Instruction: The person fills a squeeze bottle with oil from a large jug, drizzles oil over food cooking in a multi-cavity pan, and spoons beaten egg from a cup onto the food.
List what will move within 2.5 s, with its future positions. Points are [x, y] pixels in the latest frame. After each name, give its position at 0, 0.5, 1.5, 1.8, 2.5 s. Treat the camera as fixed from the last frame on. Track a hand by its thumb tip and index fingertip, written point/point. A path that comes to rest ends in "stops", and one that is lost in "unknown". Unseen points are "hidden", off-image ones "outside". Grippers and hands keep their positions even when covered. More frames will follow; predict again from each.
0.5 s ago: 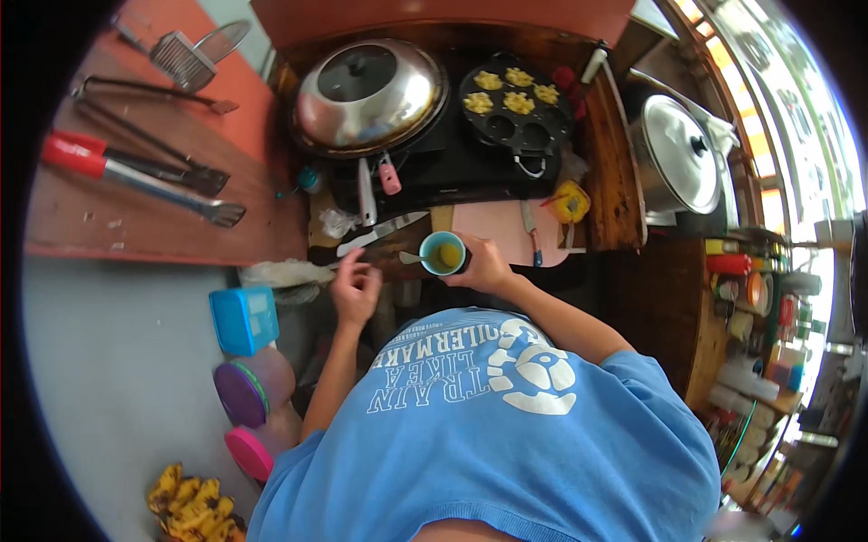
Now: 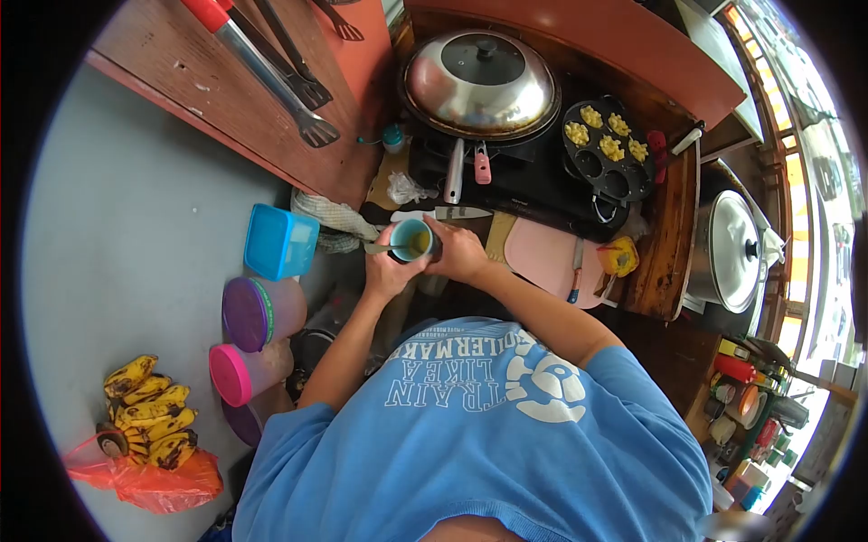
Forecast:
small light blue cup: [411, 241] [377, 179] [382, 176] [381, 182] [476, 246]
left hand: [428, 249]/[408, 221] [395, 176]/[367, 175] [401, 173]/[376, 174] [404, 189]/[374, 186] [561, 309]/[565, 303]
right hand: [426, 266]/[426, 221] [526, 303]/[533, 290] [576, 369]/[582, 363] [600, 378]/[604, 373] [582, 429]/[578, 428]

